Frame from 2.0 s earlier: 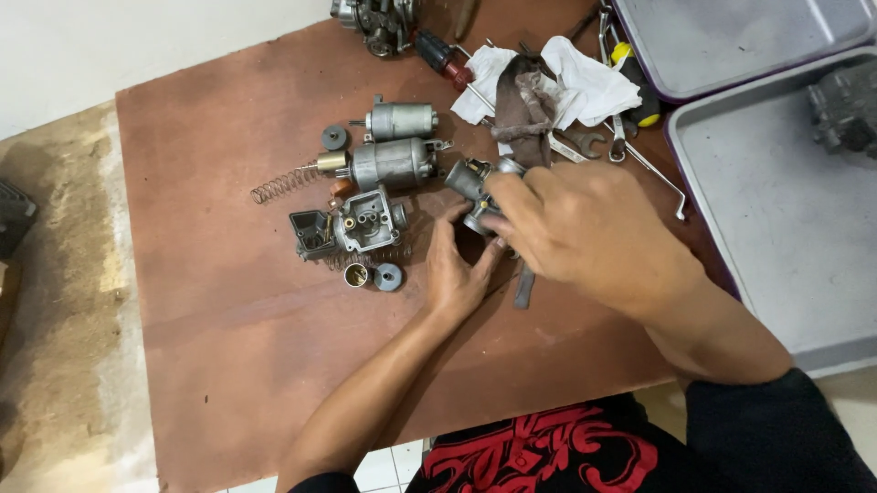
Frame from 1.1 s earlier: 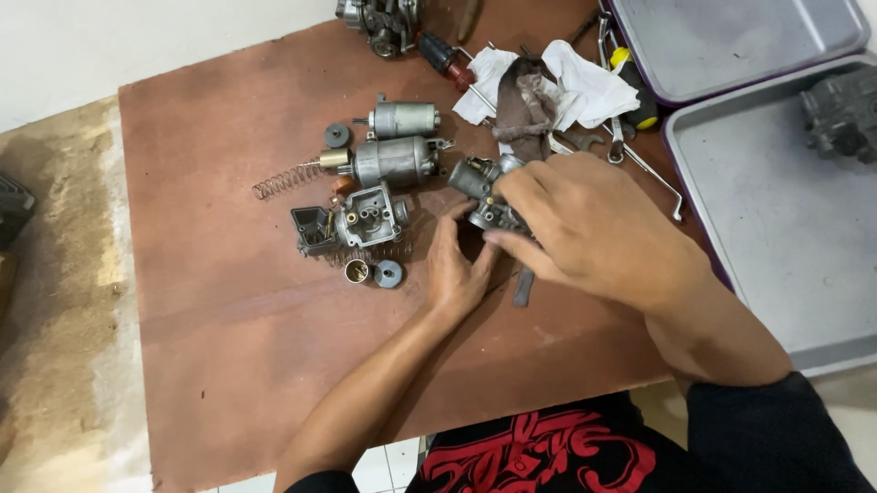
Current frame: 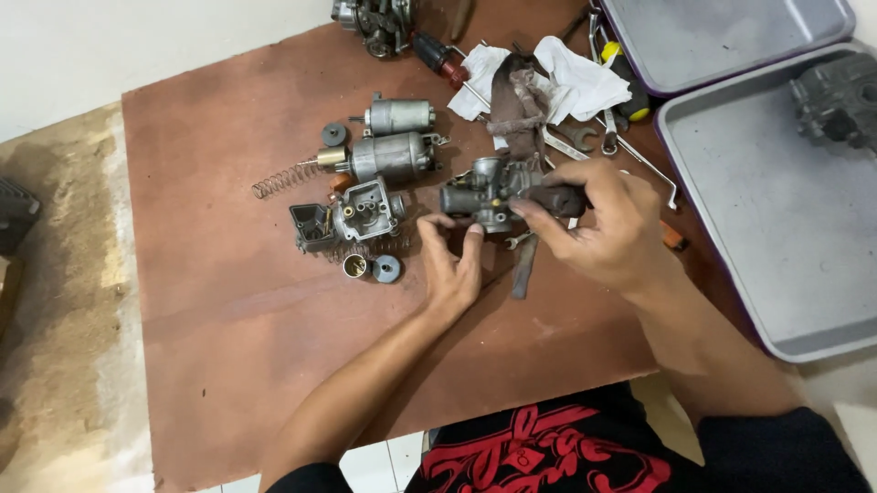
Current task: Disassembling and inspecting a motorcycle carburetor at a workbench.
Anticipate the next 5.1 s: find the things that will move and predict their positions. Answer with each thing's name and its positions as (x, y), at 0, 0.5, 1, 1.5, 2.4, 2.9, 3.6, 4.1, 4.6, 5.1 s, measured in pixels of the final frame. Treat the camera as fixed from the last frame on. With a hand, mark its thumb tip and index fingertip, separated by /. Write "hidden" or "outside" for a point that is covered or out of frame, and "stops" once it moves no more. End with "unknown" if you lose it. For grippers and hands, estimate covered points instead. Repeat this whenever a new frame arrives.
screwdriver with dark brown handle: (551, 201) (579, 181) (582, 151) (574, 130) (568, 143) stops
left hand: (471, 229)/(453, 223) (487, 226)/(446, 196) (489, 222)/(447, 207) (493, 225)/(447, 214) stops
right hand: (520, 198)/(554, 177) (554, 176)/(571, 148) (565, 148)/(568, 131) (542, 130)/(588, 87) (556, 145)/(583, 106) (569, 155)/(583, 112) (562, 151)/(577, 91) (555, 164)/(573, 113) (551, 154)/(572, 104) (563, 156)/(577, 101)

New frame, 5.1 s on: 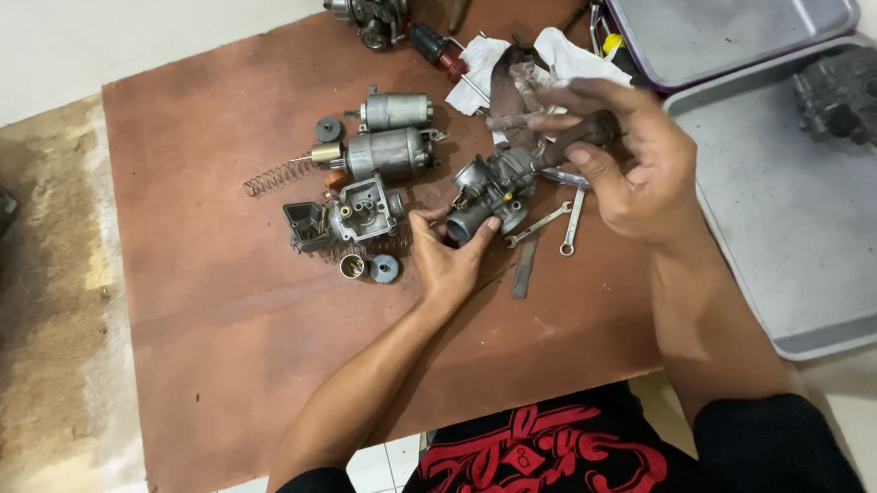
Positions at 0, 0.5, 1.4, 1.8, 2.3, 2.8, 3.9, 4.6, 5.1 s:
screwdriver with dark brown handle: (575, 138) (575, 133) (543, 188) (543, 189) (539, 185) (538, 185) hidden (540, 196) (541, 189)
right hand: (569, 148)/(586, 91) (590, 140)/(582, 92) (520, 192)/(516, 185) (517, 186)/(524, 184) (509, 184)/(531, 188) (513, 186)/(529, 182) (522, 190)/(540, 188) (525, 192)/(529, 183) (529, 188)/(535, 184)

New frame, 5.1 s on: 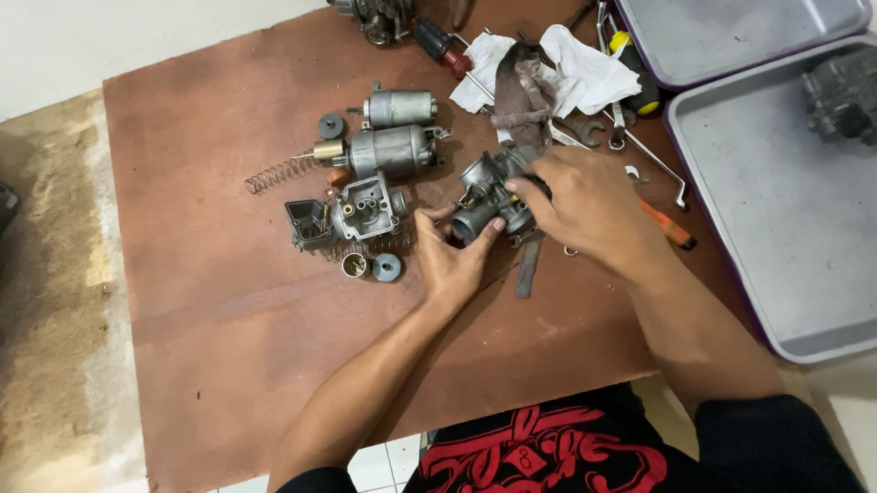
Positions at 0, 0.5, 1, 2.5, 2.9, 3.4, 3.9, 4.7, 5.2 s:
grey metal carburetor with float bowl: (495, 194) (494, 195) (495, 194) (496, 201) (499, 200) (495, 214) (495, 201) (484, 225) (482, 232)
screwdriver with dark brown handle: (537, 186) (538, 192) (558, 189) (508, 147) (530, 121) (454, 166) (407, 135) (362, 127) (340, 123)
small adjusting screw with spring: hidden hidden (521, 181) (459, 155) (474, 131) (435, 182) (378, 183) (296, 184) (290, 195)
left hand: (500, 218)/(450, 208) (501, 221)/(449, 210) (501, 219)/(449, 208) (502, 228)/(455, 209) (498, 233)/(453, 212) (500, 238)/(459, 208) (495, 238)/(457, 211) (494, 242)/(457, 215) (495, 245)/(459, 224)
right hand: (525, 185)/(531, 181) (527, 186)/(525, 175) (538, 181)/(530, 166) (480, 159)/(468, 141) (499, 132)/(486, 114) (454, 176)/(442, 168) (408, 143)/(395, 142) (318, 179)/(304, 182) (310, 193)/(307, 194)

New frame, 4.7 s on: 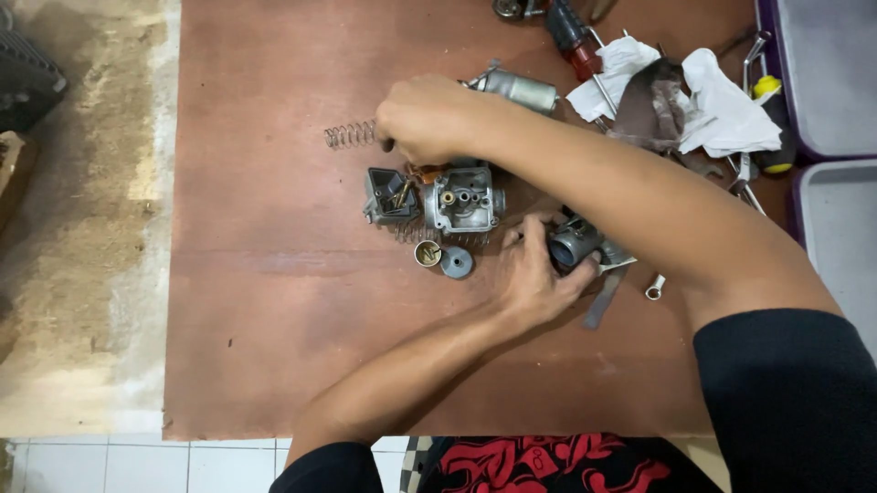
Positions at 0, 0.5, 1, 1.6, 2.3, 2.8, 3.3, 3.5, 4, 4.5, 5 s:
grey metal carburetor with float bowl: (581, 238) (575, 244) (604, 210) (589, 205) (595, 191) (623, 176) (619, 169) (609, 177) (599, 192) (597, 191) (592, 199)
screwdriver with dark brown handle: (477, 98) (445, 86) (518, 95) (596, 128) (671, 159) hidden hidden hidden hidden (706, 177) (684, 183)
small adjusting screw with spring: (388, 144) (371, 153) (403, 155) stops
left hand: (588, 259)/(553, 220) (587, 262)/(549, 229) (588, 254)/(555, 213) (585, 241)/(549, 198) (590, 233)/(545, 199) (597, 246)/(543, 189) (575, 241)/(545, 208) (579, 241)/(544, 209) (589, 248)/(547, 177) (589, 242)/(540, 169) (584, 242)/(542, 179)
right hand: (412, 144)/(392, 142) (391, 154)/(388, 155) (501, 109)/(479, 92) (638, 158)/(650, 189) (629, 192)/(629, 156) (631, 202)/(640, 135) (619, 192)/(634, 137) (611, 197)/(626, 145) (608, 221)/(610, 173) (663, 175)/(644, 151) (655, 193)/(623, 159)

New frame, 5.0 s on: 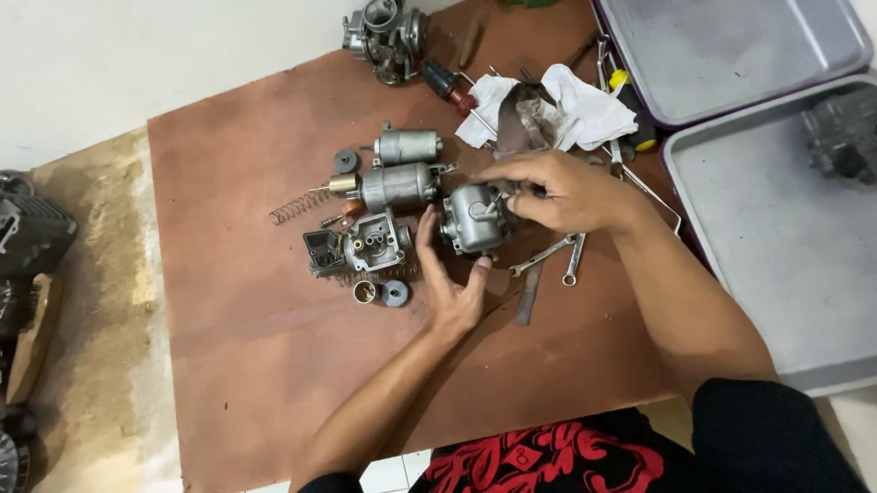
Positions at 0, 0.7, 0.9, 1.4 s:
screwdriver with dark brown handle: (536, 189) (538, 192) (559, 177) (592, 196)
left hand: (489, 256)/(434, 211) (494, 250)/(438, 197) (485, 246)/(446, 198) (471, 243)/(440, 197)
right hand: (512, 204)/(482, 181) (516, 202)/(492, 173) (530, 195)/(517, 159) (623, 163)/(607, 157)

